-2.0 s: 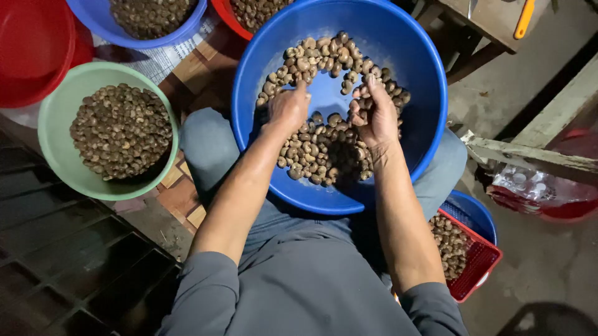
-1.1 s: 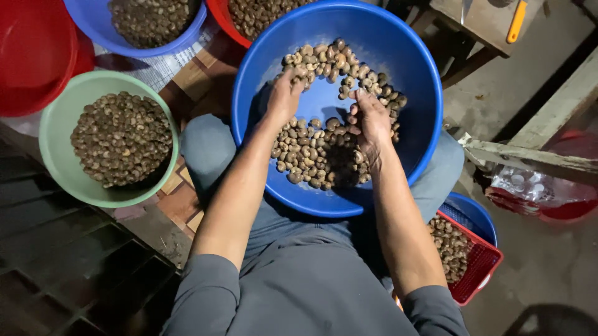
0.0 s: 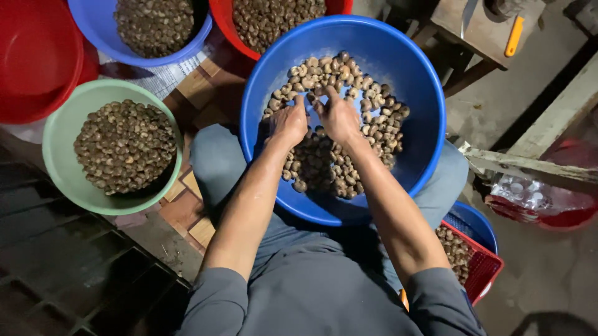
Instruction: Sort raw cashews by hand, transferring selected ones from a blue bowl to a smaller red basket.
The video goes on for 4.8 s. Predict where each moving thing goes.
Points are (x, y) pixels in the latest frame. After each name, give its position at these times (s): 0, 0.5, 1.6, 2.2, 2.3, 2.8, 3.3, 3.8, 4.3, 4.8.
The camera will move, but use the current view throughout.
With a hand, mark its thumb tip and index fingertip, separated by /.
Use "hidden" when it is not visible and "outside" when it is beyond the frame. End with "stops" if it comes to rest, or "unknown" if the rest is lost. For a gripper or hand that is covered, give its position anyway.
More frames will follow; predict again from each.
handful of raw cashews: (322, 103) (317, 116) (332, 132) (493, 230) (482, 249) hidden hidden hidden hidden hidden
left hand: (304, 116)/(297, 98) (312, 91)/(301, 91) (337, 111)/(333, 115) (323, 115)/(322, 120) (326, 118)/(323, 123) (326, 126)/(324, 127) (307, 132)/(301, 131) (309, 136)/(304, 134) (314, 131)/(314, 130) (322, 129)/(324, 113)
right hand: (317, 103)/(321, 96) (310, 112)/(315, 114) (353, 103)/(332, 111) (522, 224)/(501, 218) (509, 243)/(492, 240) (462, 245)/(468, 250) (387, 148)/(400, 126) (329, 146)/(338, 120) (341, 160)/(348, 145) (342, 150)/(345, 133)

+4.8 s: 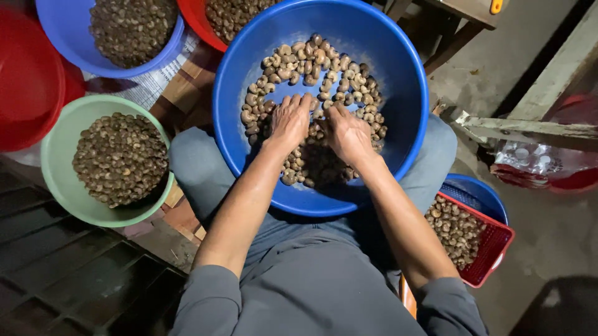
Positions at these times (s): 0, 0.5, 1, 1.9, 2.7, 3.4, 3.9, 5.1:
handful of raw cashews: hidden (316, 114) (352, 100) (362, 92) (342, 100) (369, 94) (342, 110) (365, 96)
left hand: (308, 117)/(306, 100) (294, 102)/(298, 97) (310, 111)/(310, 103) (299, 79)/(304, 88) (326, 122)/(329, 113) (294, 73)/(298, 95) (307, 87)/(310, 91) (330, 94)/(324, 86)
right hand: (328, 136)/(329, 118) (317, 121)/(323, 108) (357, 75)/(351, 85) (368, 68)/(358, 70) (336, 105)/(348, 93) (378, 69)/(369, 78) (339, 112)/(349, 104) (375, 67)/(367, 81)

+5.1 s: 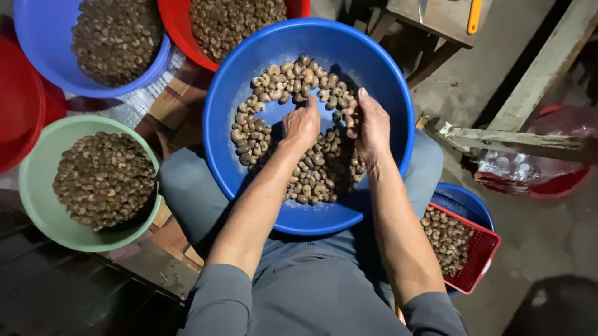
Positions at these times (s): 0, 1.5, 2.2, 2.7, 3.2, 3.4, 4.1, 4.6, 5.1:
handful of raw cashews: (354, 118) (304, 137) (483, 187) (473, 268) hidden hidden hidden hidden hidden
left hand: (319, 113)/(313, 106) (302, 125)/(302, 113) (276, 110)/(278, 102) (285, 129)/(288, 125) (261, 140)/(259, 132) (257, 139)/(256, 130) (256, 131)/(255, 123) (259, 135)/(254, 120) (268, 136)/(266, 133)
right hand: (363, 90)/(355, 103) (304, 108)/(302, 128) (511, 173)/(490, 169) (469, 266)/(485, 261) (462, 179)/(474, 169) (379, 160)/(380, 143) (271, 163)/(262, 131) (267, 109)/(276, 74) (341, 122)/(349, 96)

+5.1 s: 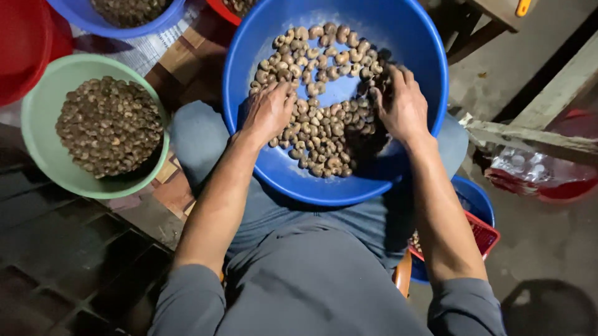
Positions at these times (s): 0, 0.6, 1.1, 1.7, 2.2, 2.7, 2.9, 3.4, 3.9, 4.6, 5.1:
handful of raw cashews: hidden hidden hidden (368, 104) (329, 120) (327, 111) (322, 109) (377, 91) (356, 100) (346, 95) (366, 87)
left hand: (291, 99)/(289, 97) (326, 114)/(331, 113) (328, 118)/(331, 112) (312, 85)/(311, 97) (313, 103)/(315, 94) (317, 96)/(309, 99) (307, 76)/(311, 76) (316, 97)/(318, 95) (321, 92)/(316, 88) (306, 88)/(301, 93) (312, 112)/(302, 94)
right hand: (370, 94)/(383, 67) (367, 117)/(375, 103) (357, 118)/(357, 100) (373, 95)/(361, 86) (326, 126)/(338, 118) (324, 119)/(334, 106) (321, 114)/(333, 106) (396, 75)/(372, 74) (344, 91)/(349, 90) (341, 81)/(338, 84) (376, 61)/(366, 72)

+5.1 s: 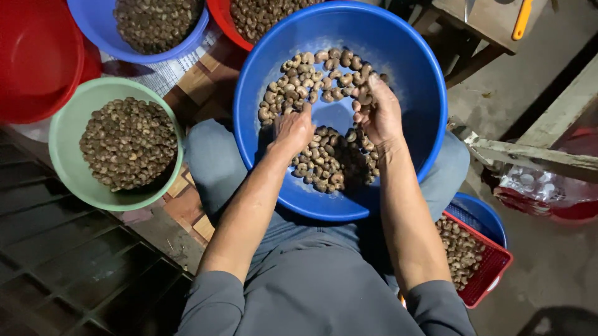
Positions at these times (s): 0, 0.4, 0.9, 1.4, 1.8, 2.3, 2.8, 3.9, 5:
handful of raw cashews: (365, 101) (335, 98) (329, 119) (326, 115) (408, 131) (466, 253) hidden hidden hidden
left hand: (315, 126)/(306, 109) (318, 113)/(312, 103) (311, 93)/(312, 94) (321, 94)/(329, 98) (307, 85)/(313, 91) (325, 98)/(328, 101) (326, 108)/(330, 107) (329, 137)/(328, 132) (321, 118)/(317, 119)
right hand: (374, 77)/(365, 87) (328, 102)/(331, 92) (323, 104)/(324, 112) (333, 93)/(326, 105) (428, 106)/(408, 109) (488, 246)/(478, 245) (469, 245)/(478, 249) (357, 128)/(365, 116) (333, 134)/(338, 121)

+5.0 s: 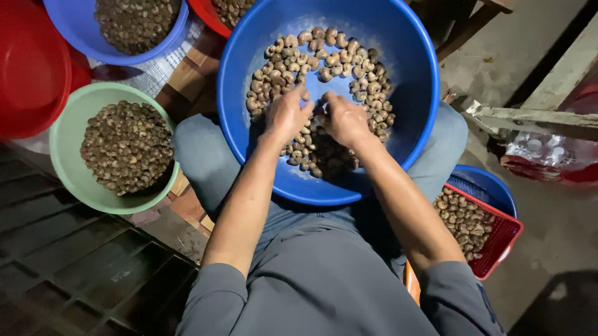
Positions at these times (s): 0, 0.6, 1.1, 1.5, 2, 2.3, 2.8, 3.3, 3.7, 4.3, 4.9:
handful of raw cashews: (324, 112) (374, 90) (349, 97) (360, 87) (353, 84) (381, 72) (376, 83) (358, 95) (358, 96) (358, 96) (321, 104)
left hand: (309, 103)/(305, 104) (316, 113)/(306, 113) (305, 73)/(317, 91) (310, 80)/(316, 80) (318, 93)/(322, 92) (333, 86)/(335, 79) (330, 76)/(325, 81) (269, 59)/(277, 73) (295, 82)/(298, 74) (309, 96)/(302, 79) (332, 94)/(327, 90)
right hand: (323, 117)/(328, 104) (376, 62)/(373, 76) (340, 92)/(344, 97) (351, 77)/(356, 84) (346, 73)/(353, 76) (400, 50)/(381, 46) (379, 57)/(376, 67) (355, 97)/(366, 91) (353, 68)/(353, 76) (360, 70)/(353, 82) (329, 78)/(312, 92)

